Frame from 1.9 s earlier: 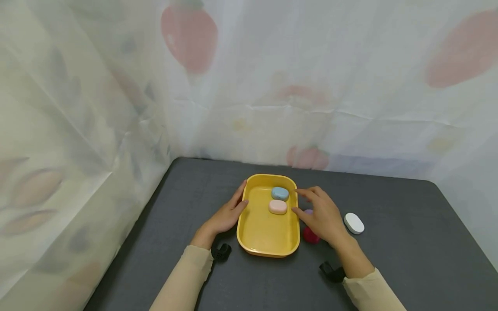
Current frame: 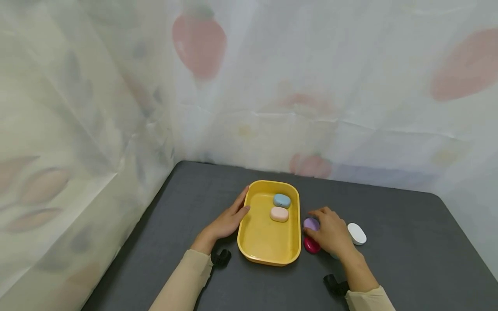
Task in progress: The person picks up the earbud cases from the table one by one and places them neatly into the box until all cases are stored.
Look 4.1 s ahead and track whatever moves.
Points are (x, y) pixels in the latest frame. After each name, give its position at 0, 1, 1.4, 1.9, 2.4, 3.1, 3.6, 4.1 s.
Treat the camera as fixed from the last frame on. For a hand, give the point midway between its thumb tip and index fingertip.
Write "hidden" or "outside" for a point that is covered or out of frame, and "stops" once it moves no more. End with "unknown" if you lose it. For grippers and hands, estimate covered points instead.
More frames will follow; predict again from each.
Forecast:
purple round earbud case: (311, 225) (311, 224) (310, 224) (311, 222) (312, 218) (310, 214) (308, 212) (304, 212)
right hand: (302, 223) (302, 226) (302, 225) (302, 222) (302, 219) (301, 213) (299, 211) (295, 211)

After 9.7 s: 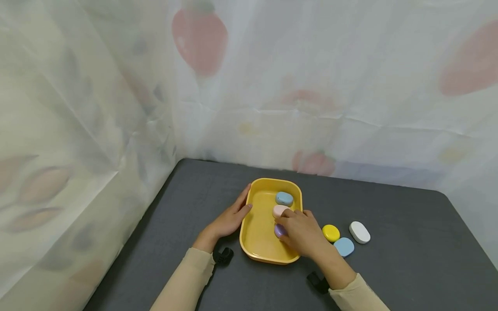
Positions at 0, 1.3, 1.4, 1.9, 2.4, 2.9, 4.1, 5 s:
right hand: (271, 231) (282, 223) (283, 222) (293, 219) (301, 220) (306, 225) (304, 241) (306, 246)

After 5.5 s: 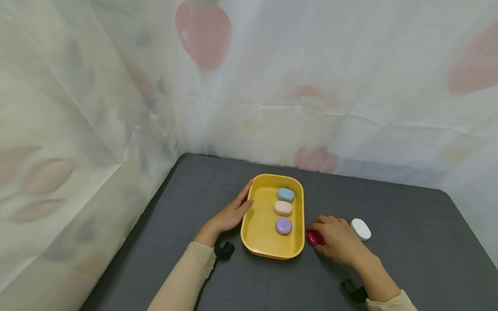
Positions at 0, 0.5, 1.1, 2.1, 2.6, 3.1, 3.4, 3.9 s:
dark red round earbud case: (315, 238) (315, 234) (316, 231) (316, 225) (315, 225) (314, 223) stops
right hand: (306, 241) (306, 237) (306, 233) (307, 228) (305, 226) (303, 225) (302, 225) (299, 225)

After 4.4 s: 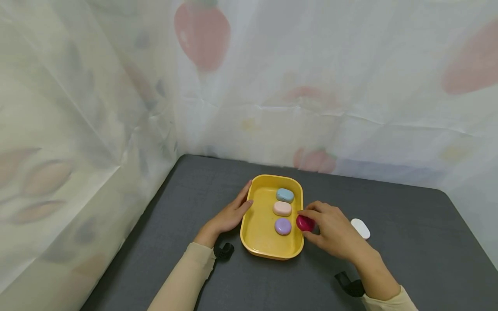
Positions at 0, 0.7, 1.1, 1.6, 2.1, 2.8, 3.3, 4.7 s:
dark red round earbud case: (305, 223) (299, 224) (295, 226) (291, 230) (289, 233) (286, 237) (285, 239) (280, 242)
right hand: (295, 227) (289, 227) (284, 229) (282, 233) (279, 237) (275, 241) (274, 244) (270, 247)

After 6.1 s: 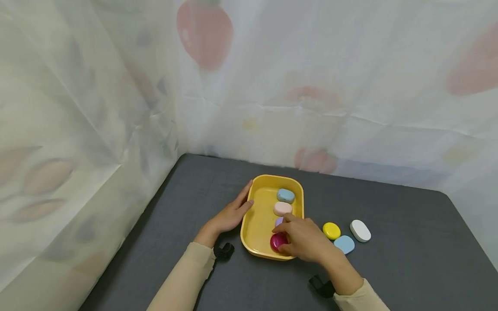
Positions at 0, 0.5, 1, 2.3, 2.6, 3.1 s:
right hand: (270, 244) (274, 240) (278, 235) (292, 227) (295, 226) (301, 225)

